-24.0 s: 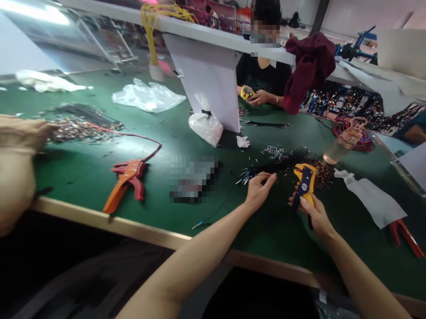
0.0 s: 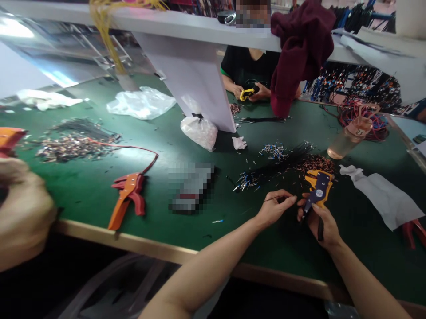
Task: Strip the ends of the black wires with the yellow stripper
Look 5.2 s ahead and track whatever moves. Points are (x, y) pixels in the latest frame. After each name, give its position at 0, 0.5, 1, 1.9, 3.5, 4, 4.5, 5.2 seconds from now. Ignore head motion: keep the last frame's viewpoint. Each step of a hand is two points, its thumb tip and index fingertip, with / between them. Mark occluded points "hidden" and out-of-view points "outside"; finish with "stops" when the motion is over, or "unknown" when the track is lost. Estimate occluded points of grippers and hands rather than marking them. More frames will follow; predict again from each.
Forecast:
yellow and navy wire stripper: (319, 192) (316, 197) (319, 197) (315, 199) hidden hidden (312, 226) (311, 219)
black wire with blue ferrule: (257, 206) (258, 200) (258, 193) (262, 192) (274, 198) (275, 195) (277, 196) (271, 197)
left hand: (299, 198)/(294, 204) (300, 202)/(296, 204) (297, 196)/(293, 198) (291, 187)/(288, 194) (285, 200)/(284, 212) (283, 195)/(282, 205) (284, 199)/(285, 207) (285, 203)/(282, 214)
right hand: (312, 204)/(307, 199) (310, 212)/(301, 203) (312, 211)/(303, 201) (308, 214)/(301, 203) unknown

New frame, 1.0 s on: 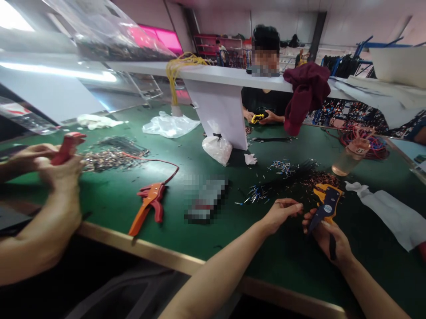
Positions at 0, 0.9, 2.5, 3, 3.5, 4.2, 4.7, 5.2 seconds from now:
yellow and navy wire stripper: (328, 208) (324, 210) hidden hidden (322, 240) (321, 231) (329, 217) (317, 225)
black wire with blue ferrule: (270, 203) (273, 202) (283, 210) (284, 206) (286, 208) (281, 209) (271, 197) (263, 190)
left hand: (306, 206)/(302, 210) (300, 197)/(297, 206) (294, 211)/(294, 224) (292, 206)/(291, 217) (294, 210)/(294, 219) (294, 215)/(292, 226) (290, 201)/(285, 206) (287, 191)/(283, 194)

